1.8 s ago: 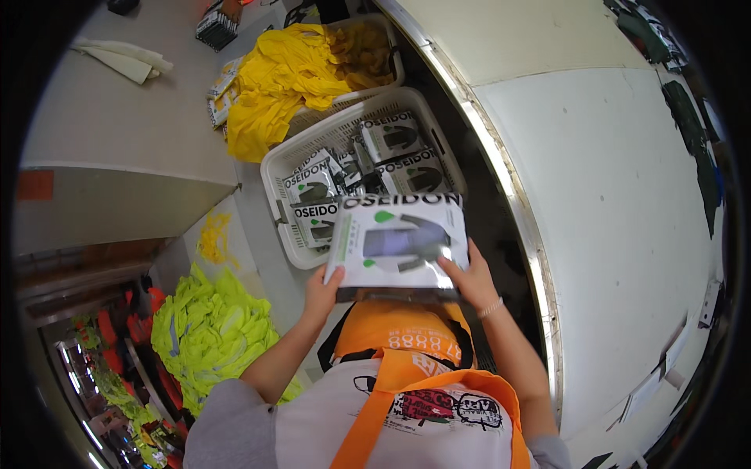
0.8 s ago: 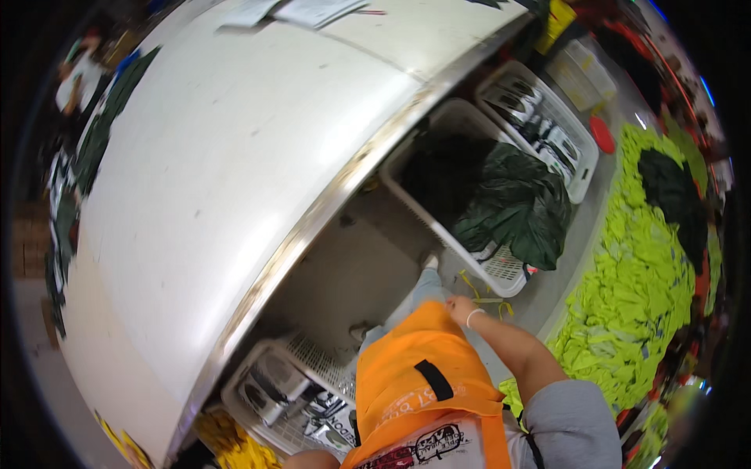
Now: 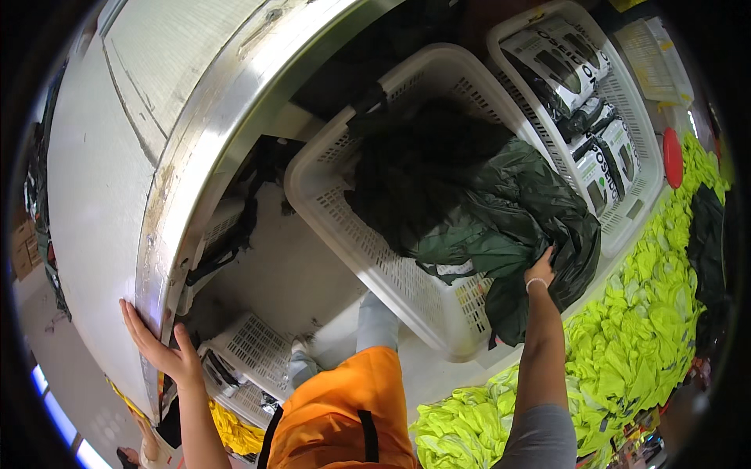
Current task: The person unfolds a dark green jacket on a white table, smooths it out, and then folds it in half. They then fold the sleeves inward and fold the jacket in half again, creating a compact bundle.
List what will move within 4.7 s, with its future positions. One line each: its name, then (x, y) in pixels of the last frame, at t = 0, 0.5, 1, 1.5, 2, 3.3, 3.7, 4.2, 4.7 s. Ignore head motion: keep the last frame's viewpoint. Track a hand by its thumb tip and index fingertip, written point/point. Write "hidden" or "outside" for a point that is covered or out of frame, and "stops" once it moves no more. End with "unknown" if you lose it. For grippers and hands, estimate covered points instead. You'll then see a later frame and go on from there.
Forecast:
dark green jacket: (516, 234) outside hidden hidden hidden hidden (85, 422) (76, 352) (45, 350)
left hand: (176, 321)/(127, 303) (333, 311)/(365, 313) (583, 365)/(603, 283) outside (111, 421)/(123, 404) unknown
right hand: (526, 269)/(549, 247) outside outside (531, 385)/(554, 333) unknown

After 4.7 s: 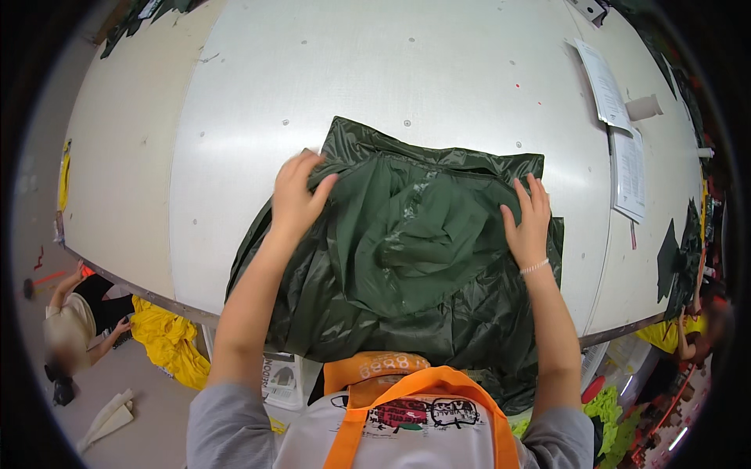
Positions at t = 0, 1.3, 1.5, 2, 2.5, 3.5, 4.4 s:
dark green jacket: (405, 252) (418, 285) (428, 282) (405, 267) (411, 275) (444, 258) (419, 254)
pink thread snips: (634, 236) (634, 236) (634, 236) (634, 236) (634, 236) (629, 231) (466, 195)
left hand: (333, 175)/(322, 160) (351, 221)/(351, 209) (320, 217)/(315, 211) (432, 284)/(430, 270) (420, 334)/(419, 314) (418, 203)/(418, 183) (425, 184)/(421, 180)
right hand: (500, 213)/(513, 180) (497, 259)/(496, 255) (540, 243)/(539, 244) (513, 227)/(519, 230) (512, 226)/(525, 210) (620, 239)/(626, 231) (460, 201)/(461, 190)

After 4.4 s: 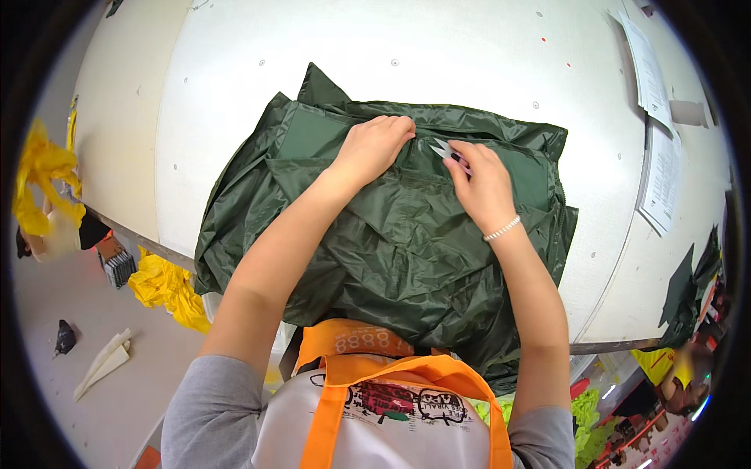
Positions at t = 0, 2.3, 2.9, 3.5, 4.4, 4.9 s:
dark green jacket: (393, 217) (419, 222) (413, 223) (371, 222) (376, 227) (377, 228)
pink thread snips: (453, 156) (575, 176) (568, 163) (563, 181) (399, 124) (404, 152)
left hand: (411, 136)/(406, 132) (542, 152)/(537, 151) (534, 151)/(532, 142) (291, 111)/(291, 108) (364, 175)/(353, 169) (370, 178)/(366, 170)
right hand: (450, 162)/(453, 149) (556, 172)/(563, 168) (558, 163)/(563, 160) (557, 180)/(560, 175) (386, 127)/(388, 135) (390, 157)/(392, 171)

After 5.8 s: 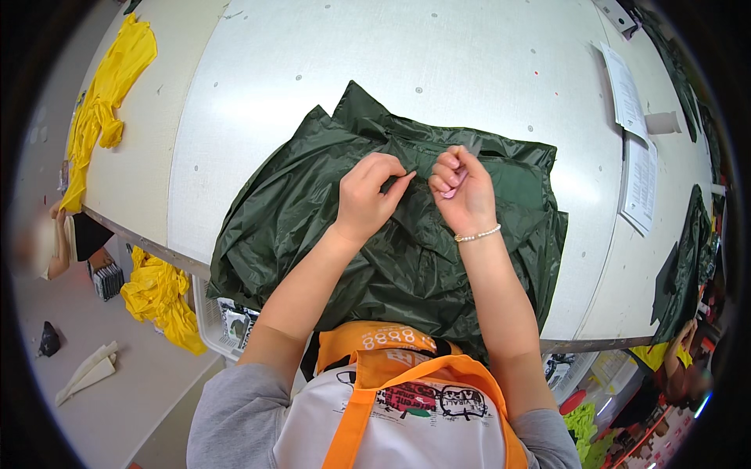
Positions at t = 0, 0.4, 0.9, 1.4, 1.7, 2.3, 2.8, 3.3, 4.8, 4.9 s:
pink thread snips: (453, 185) (426, 187) (512, 186) (566, 189) (575, 240) (574, 250) stops
left hand: (406, 171)/(397, 172) (397, 168)/(387, 167) (396, 173)/(387, 172) (302, 125)/(280, 122) (318, 171)/(298, 163) (369, 144)/(360, 146) (300, 187)/(297, 189) (423, 213)/(443, 189) (425, 230)/(433, 216) (420, 226)/(426, 214)
right hand: (460, 146)/(455, 155) (429, 184)/(422, 192) (416, 177)/(417, 180) (559, 194)/(559, 194) (573, 237)/(582, 233) (524, 218)/(525, 210) (524, 209)/(526, 211) (454, 228)/(450, 207) (437, 208)/(445, 201) (436, 215)/(443, 205)

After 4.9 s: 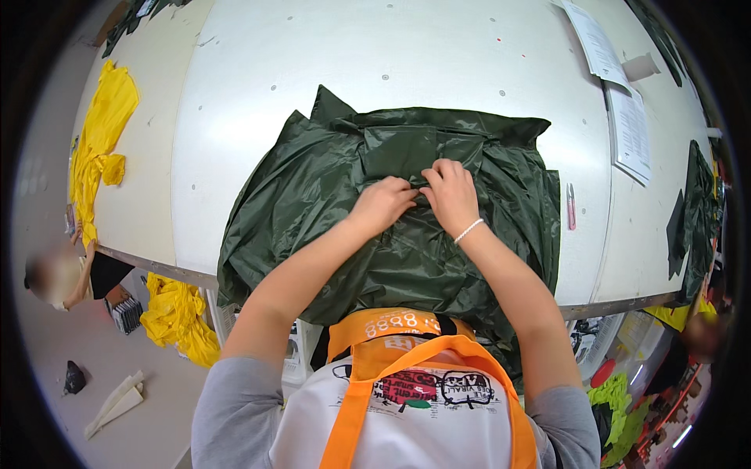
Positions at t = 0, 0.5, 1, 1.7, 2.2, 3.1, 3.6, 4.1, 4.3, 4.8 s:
dark green jacket: (397, 217) (398, 214) (403, 216) (404, 217) (405, 212) (407, 209) (407, 205) (408, 207) (408, 206) (401, 212)
left hand: (410, 206)/(414, 193) (408, 189)/(412, 177) (410, 173)/(412, 155) (404, 138)/(399, 134) (396, 119)/(390, 113) (389, 124)/(391, 113) (362, 101)/(361, 97) (366, 105)/(365, 102) (364, 100)/(368, 94) (441, 160)/(446, 121)
right hand: (423, 192)/(428, 182) (422, 177)/(426, 170) (423, 160)/(427, 154) (425, 143)/(432, 143) (425, 142)/(430, 143) (427, 129)/(437, 124) (419, 135)/(435, 133) (425, 129)/(443, 135) (428, 129)/(450, 133) (452, 132)/(462, 121)

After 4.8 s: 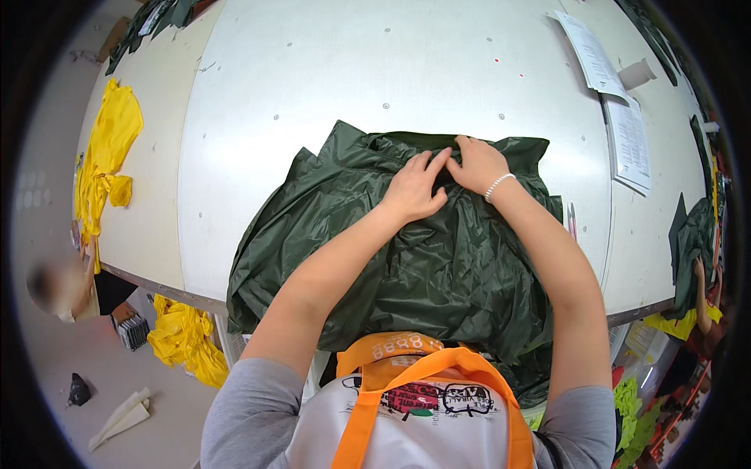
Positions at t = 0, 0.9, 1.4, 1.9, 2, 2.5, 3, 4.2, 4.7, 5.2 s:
dark green jacket: (405, 240) (433, 235) (437, 236) (435, 238) (431, 238) (420, 245) (415, 240) (399, 239) (406, 241) (410, 239)
pink thread snips: (571, 218) (571, 218) (571, 218) (571, 218) (571, 218) (578, 239) (587, 203) (401, 145) (428, 147) (430, 172)
left hand: (442, 189)/(446, 150) (481, 173)/(486, 151) (496, 156)/(485, 154) (393, 138)/(387, 143) (372, 139)/(365, 143) (400, 165)/(390, 157) (394, 143)/(392, 143) (396, 141)/(394, 141) (403, 178)/(401, 175) (399, 174)/(398, 172)
right hand: (452, 160)/(461, 148) (503, 160)/(504, 145) (500, 155)/(501, 152) (519, 158)/(519, 157) (519, 159)/(519, 158) (575, 239)/(579, 235) (582, 211)/(586, 210) (406, 152)/(416, 145) (427, 148)/(434, 144) (431, 181)/(436, 170)

